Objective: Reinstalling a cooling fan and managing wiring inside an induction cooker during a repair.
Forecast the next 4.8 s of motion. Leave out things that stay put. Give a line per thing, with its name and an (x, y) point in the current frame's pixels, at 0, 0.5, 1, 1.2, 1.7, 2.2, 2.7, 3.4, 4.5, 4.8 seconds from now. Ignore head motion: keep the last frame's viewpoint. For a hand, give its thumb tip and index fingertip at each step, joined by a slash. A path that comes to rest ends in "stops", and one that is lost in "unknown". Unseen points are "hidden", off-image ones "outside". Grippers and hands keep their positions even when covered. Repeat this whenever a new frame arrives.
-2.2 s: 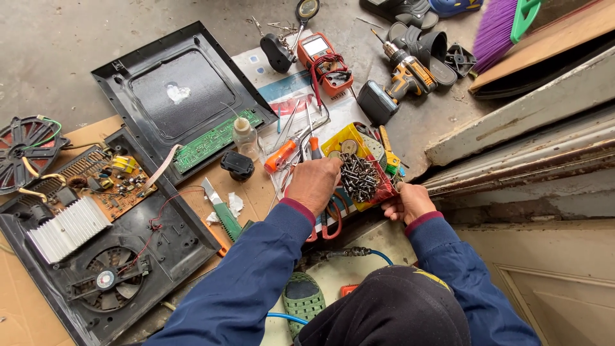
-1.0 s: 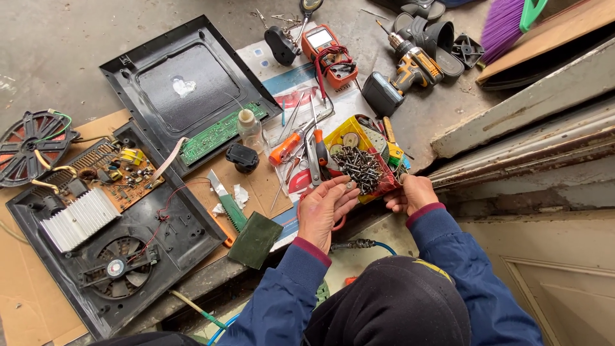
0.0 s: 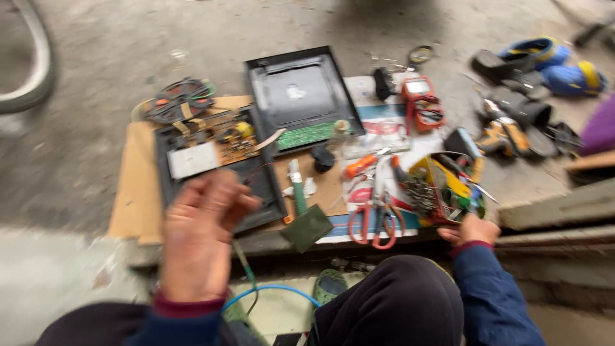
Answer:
left hand: (231, 187)/(234, 179) (110, 235)/(107, 219) (165, 212)/(164, 207) (165, 208)/(165, 204) (163, 205)/(167, 202) (166, 208)/(167, 199) (168, 209)/(169, 200) (165, 210)/(167, 197) (168, 218)/(166, 204) (149, 220)/(151, 212)
right hand: (473, 221)/(472, 221) (479, 220)/(461, 232) unknown

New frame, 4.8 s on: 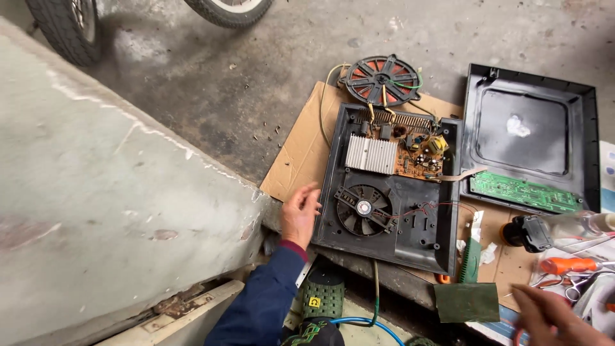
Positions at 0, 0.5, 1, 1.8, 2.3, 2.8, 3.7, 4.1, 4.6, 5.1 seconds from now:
small metal screw: (287, 164) (287, 164) (292, 170) (303, 180) (305, 184) (306, 184) (305, 187) (305, 186) (301, 186) hidden
left hand: (314, 195)/(316, 186) (293, 177)/(281, 165) (288, 167)/(286, 169) (296, 185)/(301, 178) (301, 191)/(302, 182) (302, 192)/(305, 180) (300, 191)/(304, 183) (300, 192)/(304, 183) (295, 189)/(302, 185) (300, 193)/(300, 186)
right hand: (514, 301)/(514, 291) (482, 291)/(482, 236) (481, 302)/(483, 258) (485, 297)/(481, 256) (486, 297)/(483, 256) (488, 300)/(484, 259) stops

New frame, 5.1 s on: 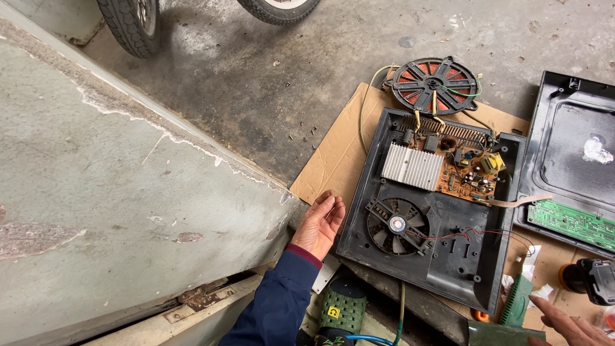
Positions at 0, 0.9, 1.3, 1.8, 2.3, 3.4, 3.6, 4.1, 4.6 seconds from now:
left hand: (329, 202)/(330, 194) (324, 199)/(329, 198) (327, 197)/(332, 198) (337, 200)/(340, 195) (340, 194)/(344, 190) (330, 221)/(332, 220) (308, 244)/(312, 247) (384, 272)/(393, 269) (426, 247)/(437, 260)
right hand: (528, 339)/(530, 294) (530, 341)/(533, 294) (531, 338)/(534, 292) (537, 336)/(542, 286) (479, 315)/(480, 282) (443, 308)/(447, 299) (443, 312)/(447, 300) (400, 331)/(401, 304) (429, 277)/(433, 269)

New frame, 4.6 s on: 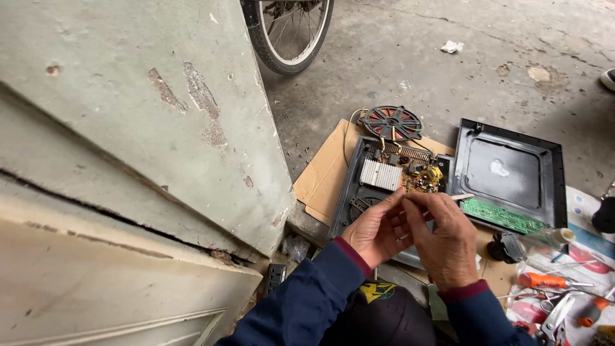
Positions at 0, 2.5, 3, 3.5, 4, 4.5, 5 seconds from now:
small metal screw: hidden (305, 176) (310, 171) (329, 187) (351, 206) (350, 209) (346, 211)
left hand: (400, 188)/(407, 200) (299, 176)/(305, 177) (305, 173)/(309, 172) (322, 187)/(328, 187) (342, 202)/(348, 208) (343, 204)/(348, 210) (342, 205)/(343, 207)

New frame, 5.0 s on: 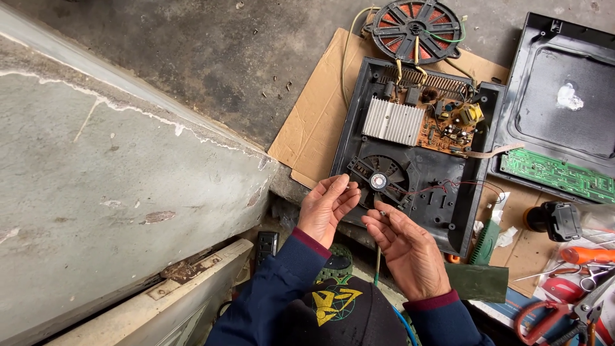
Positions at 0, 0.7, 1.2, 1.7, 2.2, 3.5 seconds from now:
left hand: (342, 182)/(344, 179) (338, 178)/(358, 179) (344, 181)/(363, 182) (357, 196)/(361, 199) (363, 212)/(373, 204) (307, 125)/(300, 110)
right hand: (397, 219)/(380, 205) (403, 216)/(391, 202) (413, 216)/(388, 203) (399, 214)/(392, 211) (389, 219)/(388, 212) (431, 246)/(429, 240)

